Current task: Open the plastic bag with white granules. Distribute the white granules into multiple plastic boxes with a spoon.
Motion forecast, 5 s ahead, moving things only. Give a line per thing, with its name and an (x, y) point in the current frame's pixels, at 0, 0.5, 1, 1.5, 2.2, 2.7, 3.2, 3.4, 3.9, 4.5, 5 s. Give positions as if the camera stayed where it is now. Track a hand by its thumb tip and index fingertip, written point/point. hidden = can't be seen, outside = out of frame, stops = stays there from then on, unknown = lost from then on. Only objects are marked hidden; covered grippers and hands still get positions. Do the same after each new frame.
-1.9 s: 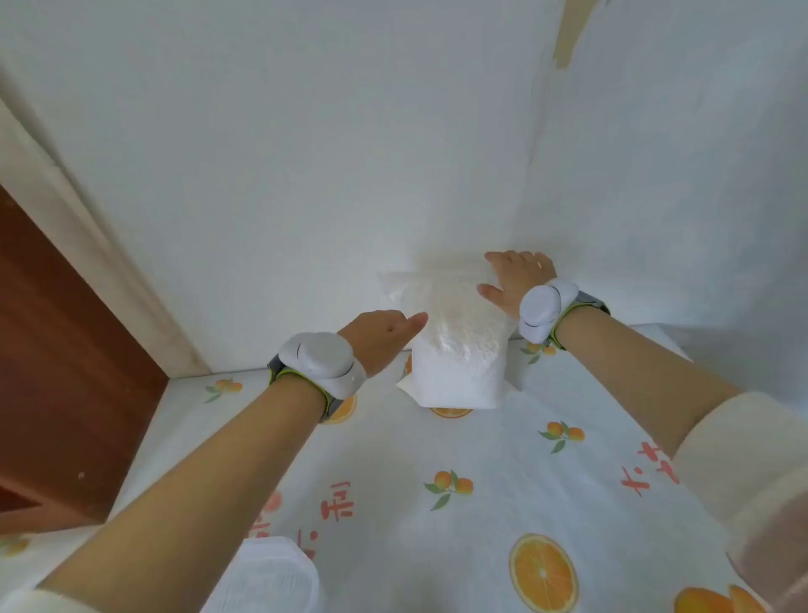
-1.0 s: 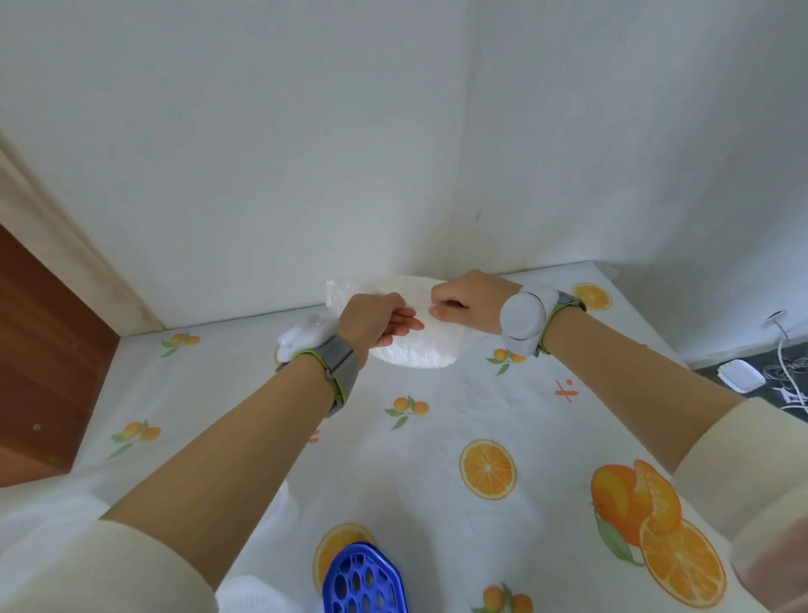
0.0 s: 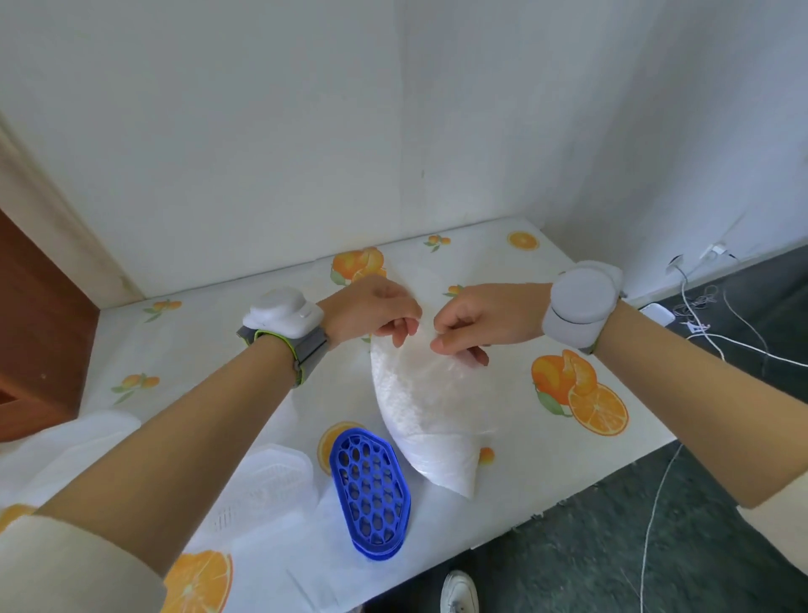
clear plastic bag of white granules: (432, 402) (428, 408) (428, 407) (425, 405) (422, 390) (419, 381) (407, 389) (395, 394) (401, 402) (463, 394) (459, 402)
left hand: (422, 310)/(413, 333) (419, 317)/(408, 337) (416, 325)/(405, 346) (406, 324)/(395, 343) (390, 337)/(366, 353) (347, 333)/(313, 348) (368, 332)/(333, 350) (366, 329)/(336, 350) (372, 330)/(348, 354) (421, 309)/(409, 333) (409, 308)/(403, 335)
right hand: (428, 338)/(465, 347) (406, 325)/(435, 338) (421, 327)/(433, 343) (401, 328)/(420, 342) (454, 308)/(465, 323) (500, 271)/(515, 290) (403, 348)/(445, 348) (432, 339)/(441, 347) (426, 350)/(431, 356) (469, 318)/(471, 314) (441, 313)/(440, 321)

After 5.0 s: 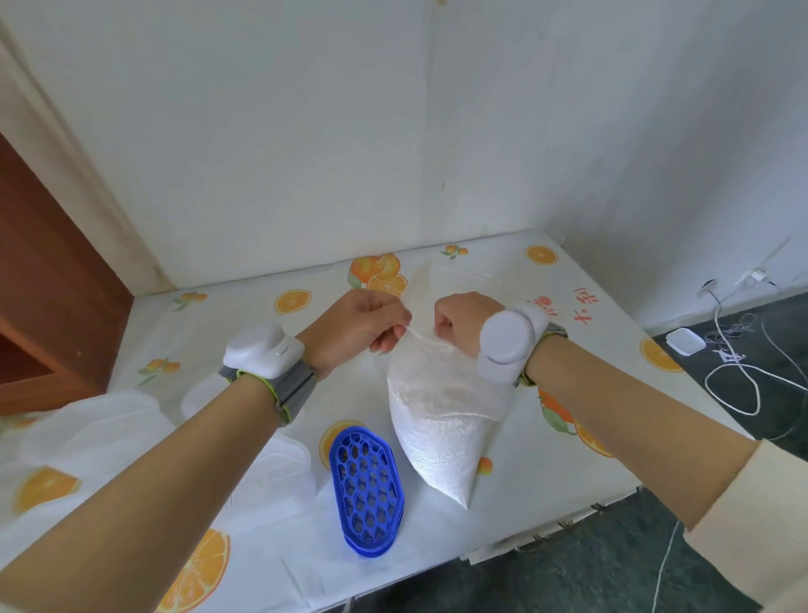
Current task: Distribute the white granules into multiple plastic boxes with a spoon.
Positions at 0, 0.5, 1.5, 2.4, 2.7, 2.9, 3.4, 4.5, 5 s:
clear plastic bag of white granules: (444, 404) (425, 405) (429, 423) (371, 428) stops
small translucent plastic scoop: hidden (412, 347) (426, 308) (229, 319) (194, 364) (210, 380) (217, 389) (246, 359) (315, 270)
left hand: (407, 312)/(397, 337) (393, 317)/(378, 342) (387, 313)/(379, 345) (217, 351)/(216, 376) (178, 380)/(182, 389) (182, 384)/(185, 376) (191, 399)/(193, 390) (181, 389)/(184, 381) (282, 306)/(287, 306)
right hand: (442, 319)/(441, 328) (432, 328)/(436, 330) (463, 287)/(466, 291) (272, 294)/(274, 300) (230, 345)/(227, 349) (241, 366)/(235, 367) (242, 377)/(234, 393) (267, 360)/(271, 357) (340, 249)/(338, 257)

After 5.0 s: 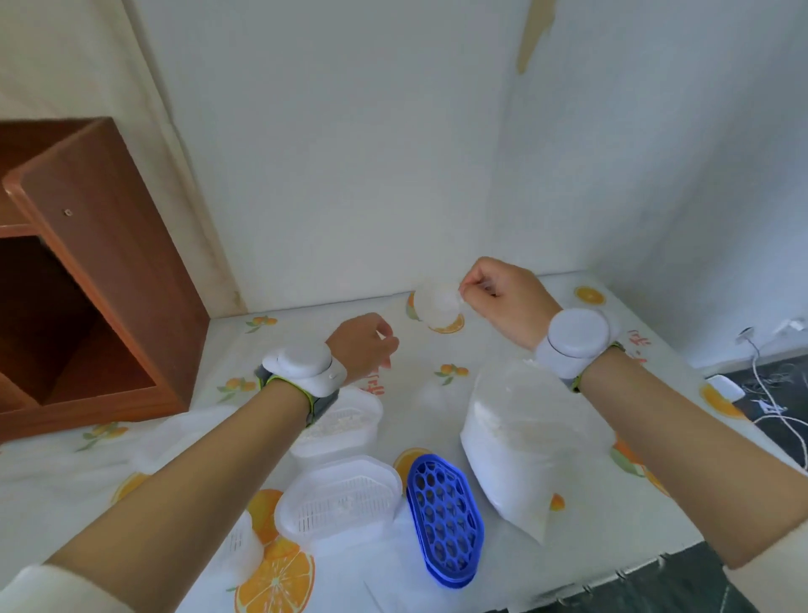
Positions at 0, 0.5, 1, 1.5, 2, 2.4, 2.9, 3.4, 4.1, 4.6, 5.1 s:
clear plastic bag of white granules: (524, 442) (537, 429) (532, 434) (534, 429) (535, 431) (531, 432) (509, 428) stops
small translucent plastic scoop: (438, 303) (531, 356) (519, 359) (507, 362) (516, 347) (510, 326) (429, 309) (329, 364) (317, 412) (350, 387) (356, 338)
left hand: (394, 334)/(394, 333) (510, 333)/(509, 334) (492, 336)/(504, 332) (483, 332)/(494, 329) (482, 329)/(490, 341) (478, 325)/(484, 331) (383, 327)/(392, 329) (292, 381)/(291, 384) (282, 417)/(285, 404) (281, 419)/(283, 408) (294, 386)/(298, 378)
right hand: (462, 286)/(461, 293) (556, 337)/(552, 344) (512, 362)/(509, 369) (531, 345)/(540, 344) (548, 329)/(559, 333) (541, 308)/(562, 310) (460, 289)/(478, 289) (356, 348)/(356, 350) (336, 403)/(333, 407) (367, 389)/(367, 388) (375, 335)/(369, 339)

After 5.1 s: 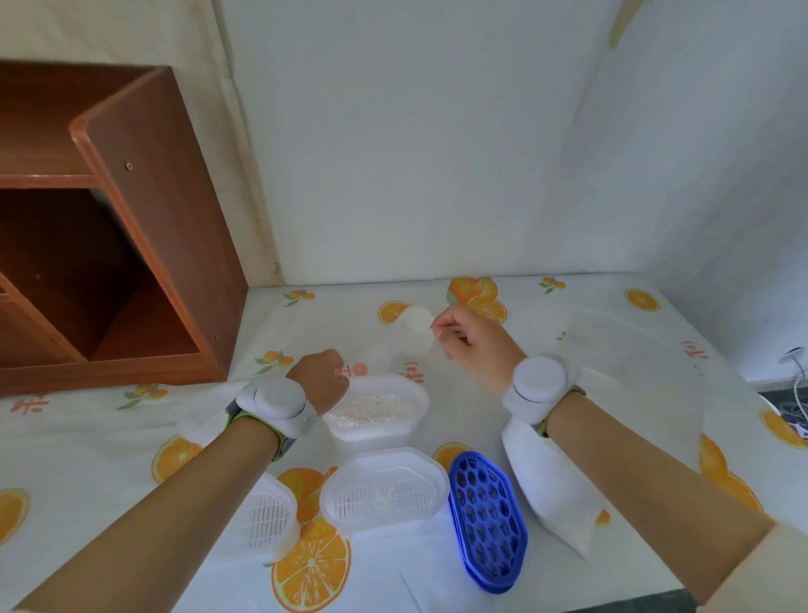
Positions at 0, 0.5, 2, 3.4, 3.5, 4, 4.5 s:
clear plastic bag of white granules: (574, 455) (574, 455) (598, 446) (584, 443) stops
small translucent plastic scoop: (415, 327) (605, 298) (575, 376) (435, 324) (411, 336) (366, 391) (379, 391)
left hand: (341, 370)/(342, 361) (516, 319)/(512, 321) (545, 334)/(554, 336) (390, 346)/(396, 345) (364, 355)/(367, 354) (325, 398)/(322, 390) (322, 402)/(323, 390)
right hand: (436, 327)/(429, 330) (628, 288)/(625, 298) (605, 363)/(627, 365) (470, 312)/(483, 314) (443, 325)/(452, 327) (385, 386)/(384, 398) (397, 383)/(398, 383)

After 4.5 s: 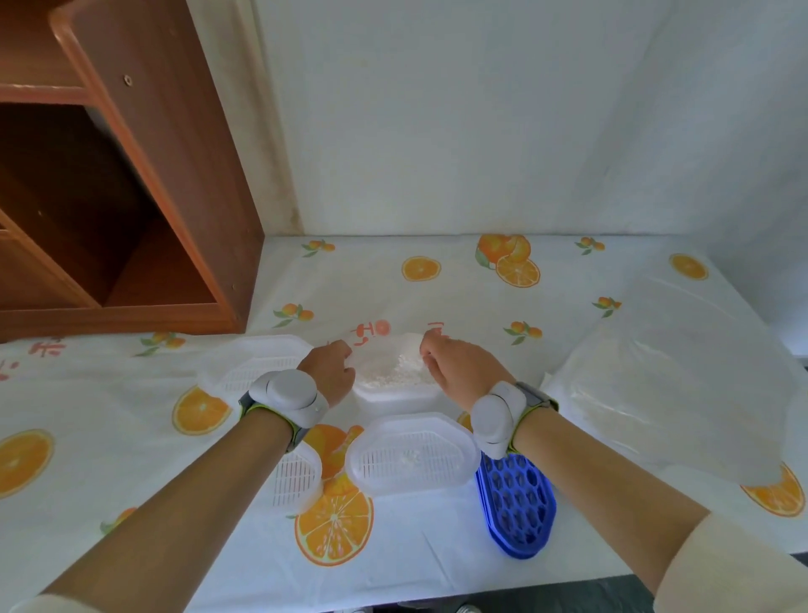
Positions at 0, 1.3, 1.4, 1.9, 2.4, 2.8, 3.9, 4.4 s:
clear plastic bag of white granules: (644, 394) (644, 394) (644, 394) (660, 428) (646, 430) stops
small translucent plastic scoop: (408, 354) (675, 269) (692, 280) (702, 312) (636, 343) (633, 356) (644, 340) (656, 313)
left hand: (345, 362)/(346, 349) (592, 289)/(573, 301) (633, 291)/(599, 310) (612, 307)/(619, 303) (612, 323)/(627, 319) (611, 323)/(626, 319) (611, 304)/(620, 304) (619, 306)/(624, 319)
right hand: (428, 347)/(427, 347) (712, 255)/(712, 274) (745, 267)/(730, 283) (747, 298)/(738, 308) (689, 331)/(671, 345) (668, 366)/(693, 379) (686, 332)/(702, 340) (708, 301)/(708, 315)

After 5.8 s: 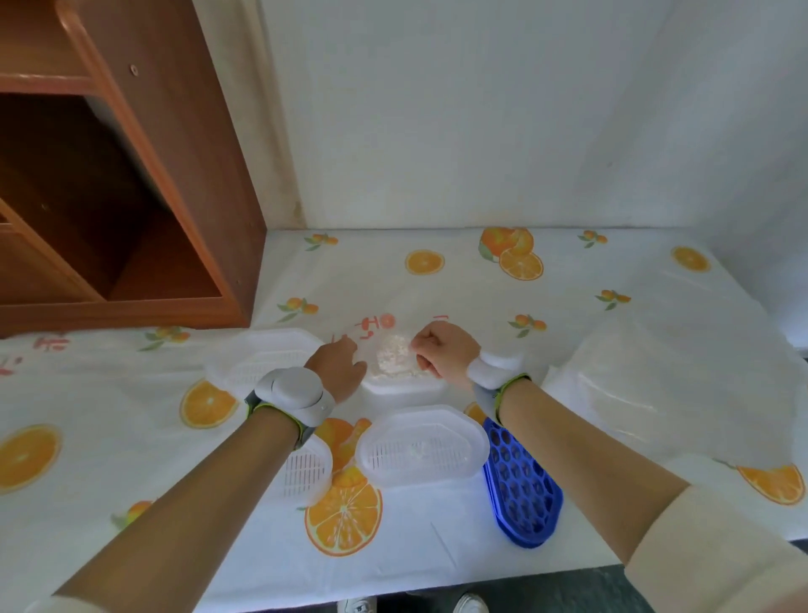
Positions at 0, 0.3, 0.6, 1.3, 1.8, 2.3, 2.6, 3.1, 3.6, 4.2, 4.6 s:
clear plastic bag of white granules: (650, 386) (650, 386) (650, 386) (650, 386) (650, 386) (650, 386) (635, 417) (640, 421) (645, 417) (659, 422) (666, 427)
small translucent plastic scoop: (395, 354) (388, 350) (424, 343) (434, 316) (550, 258) (739, 295) hidden hidden hidden (645, 331) (662, 311)
left hand: (358, 357)/(351, 344) (358, 358)/(353, 344) (357, 358)/(352, 348) (362, 342)/(360, 327) (495, 295)/(491, 278) (668, 306)/(636, 298) (623, 312)/(628, 304) (616, 307)/(635, 304) (605, 308)/(620, 302) (621, 305)/(618, 304) (607, 292)/(607, 291)
right hand: (417, 341)/(415, 358) (411, 346)/(403, 339) (448, 343)/(439, 337) (461, 320)/(454, 315) (580, 247)/(584, 260) (785, 283)/(778, 292) (684, 324)/(660, 323) (617, 332)/(604, 338) (638, 326)/(645, 359) (700, 297)/(682, 316) (732, 275)/(713, 291)

